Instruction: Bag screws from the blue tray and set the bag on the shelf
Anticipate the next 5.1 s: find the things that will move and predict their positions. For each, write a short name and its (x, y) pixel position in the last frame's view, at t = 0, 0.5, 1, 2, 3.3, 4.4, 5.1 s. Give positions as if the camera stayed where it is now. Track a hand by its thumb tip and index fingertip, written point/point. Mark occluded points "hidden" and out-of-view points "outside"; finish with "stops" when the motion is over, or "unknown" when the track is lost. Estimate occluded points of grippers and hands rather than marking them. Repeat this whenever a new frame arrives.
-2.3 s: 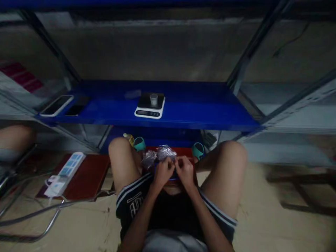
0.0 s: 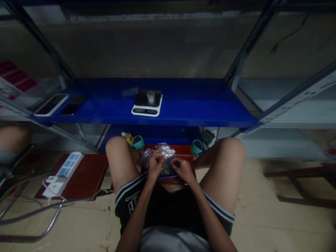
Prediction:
left hand: (165, 155)/(164, 153) (164, 158)/(165, 159) (165, 158)/(166, 160) (168, 153)/(167, 161) (171, 156)/(169, 161) (169, 155)/(168, 161) (149, 155)/(142, 152)
right hand: (173, 164)/(170, 164) (174, 162)/(172, 162) (174, 163)/(172, 162) (172, 157)/(174, 161) (173, 157)/(173, 160) (173, 157)/(174, 161) (168, 152)/(171, 152)

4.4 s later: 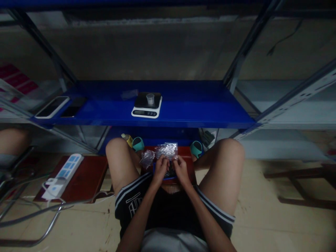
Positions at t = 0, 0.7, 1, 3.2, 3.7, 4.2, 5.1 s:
bunch of clear plastic zip bags: (167, 150) (163, 152) (163, 151) (170, 150) (169, 148) (171, 157) (189, 117)
small clear plastic bag: (147, 158) (149, 156) (148, 156) (159, 150) (153, 146) (164, 155) hidden
left hand: (168, 157)/(167, 162) (149, 157)/(142, 154) (150, 160)/(141, 159) (157, 152)/(153, 150) (155, 147)/(155, 148) (164, 154)/(167, 155) (179, 128)/(173, 114)
right hand: (173, 159)/(173, 162) (168, 154)/(171, 153) (167, 146)/(174, 144) (172, 151)/(171, 147) (172, 146)/(172, 144) (174, 155)/(175, 152) (194, 120)/(196, 118)

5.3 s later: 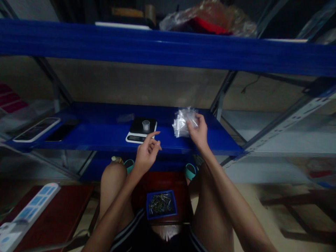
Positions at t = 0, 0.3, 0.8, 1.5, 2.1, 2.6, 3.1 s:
bunch of clear plastic zip bags: (185, 122) (183, 128) stops
left hand: (160, 143)/(159, 133) (145, 156)/(148, 157) (144, 159)/(147, 160) (148, 177)/(150, 178) (147, 201)/(150, 192) (150, 201)/(154, 195) (159, 196)/(163, 195)
right hand: (187, 122)/(191, 117) (184, 128)/(190, 120) (197, 126)/(200, 122) (195, 140)/(193, 135) (170, 213)/(174, 195) (166, 222)/(174, 191) (163, 222)/(167, 194)

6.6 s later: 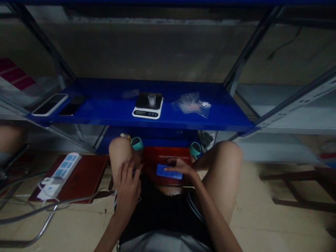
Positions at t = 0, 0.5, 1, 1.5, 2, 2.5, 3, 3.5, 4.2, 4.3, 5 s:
left hand: (136, 178)/(142, 165) (153, 170)/(158, 160) (159, 153)/(159, 154) (160, 152)/(160, 155) (163, 154)/(163, 157) (156, 151)/(159, 151) (151, 156)/(155, 156) (155, 156)/(159, 157) (154, 178)/(161, 158) (157, 175)/(162, 157) (150, 156)/(158, 156)
right hand: (165, 169)/(165, 162) (165, 167)/(164, 161) (165, 166)/(165, 161) (174, 148)/(169, 157) (202, 179)/(199, 173) (214, 228)/(210, 226) (217, 188)/(218, 186) (206, 154)/(210, 159) (187, 171)/(187, 162) (177, 182)/(180, 160) (177, 179)/(186, 163)

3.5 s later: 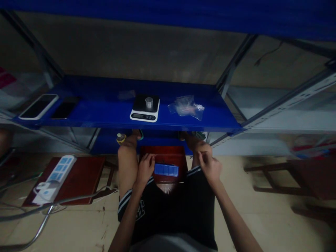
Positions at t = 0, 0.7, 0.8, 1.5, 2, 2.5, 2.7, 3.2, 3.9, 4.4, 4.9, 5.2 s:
small blue screw tray: (166, 169) (166, 171) (166, 170) (166, 171) (166, 172) (167, 172) (166, 172) (162, 170) (160, 168) stops
left hand: (153, 157)/(157, 157) (153, 177)/(158, 158) (155, 174)/(159, 157) (148, 156)/(155, 156) (150, 161)/(156, 158) (159, 163)/(160, 158) (161, 164)/(161, 160) (157, 162)/(155, 158) (154, 156)/(155, 153) (158, 153)/(157, 151) (158, 160)/(154, 153) (161, 160)/(155, 153)
right hand: (200, 154)/(204, 157) (183, 169)/(183, 161) (174, 179)/(176, 159) (174, 176)/(181, 161) (170, 177)/(178, 161) (172, 182)/(179, 162) (173, 178)/(178, 162) (173, 168)/(176, 160) (175, 157)/(169, 152) (166, 156)/(161, 151) (168, 156)/(169, 144) (195, 136)/(197, 127)

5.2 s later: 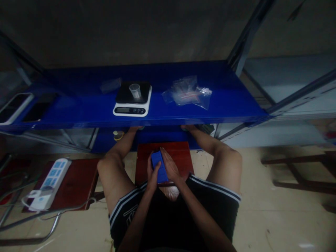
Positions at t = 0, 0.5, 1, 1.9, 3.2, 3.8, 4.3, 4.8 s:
small blue screw tray: (159, 167) (159, 167) (160, 166) (159, 165) (157, 164) stops
left hand: (159, 161)/(153, 152) (159, 161)/(153, 153) (159, 161)/(154, 152) (158, 160)/(153, 151) (157, 159)/(152, 149) (155, 157)/(150, 148) stops
right hand: (200, 130)/(202, 118) (198, 131)/(199, 120) (198, 130)/(196, 123) (165, 156)/(163, 146) (160, 159)/(157, 149) (159, 160)/(160, 149) (160, 160)/(159, 150) (162, 156)/(160, 147)

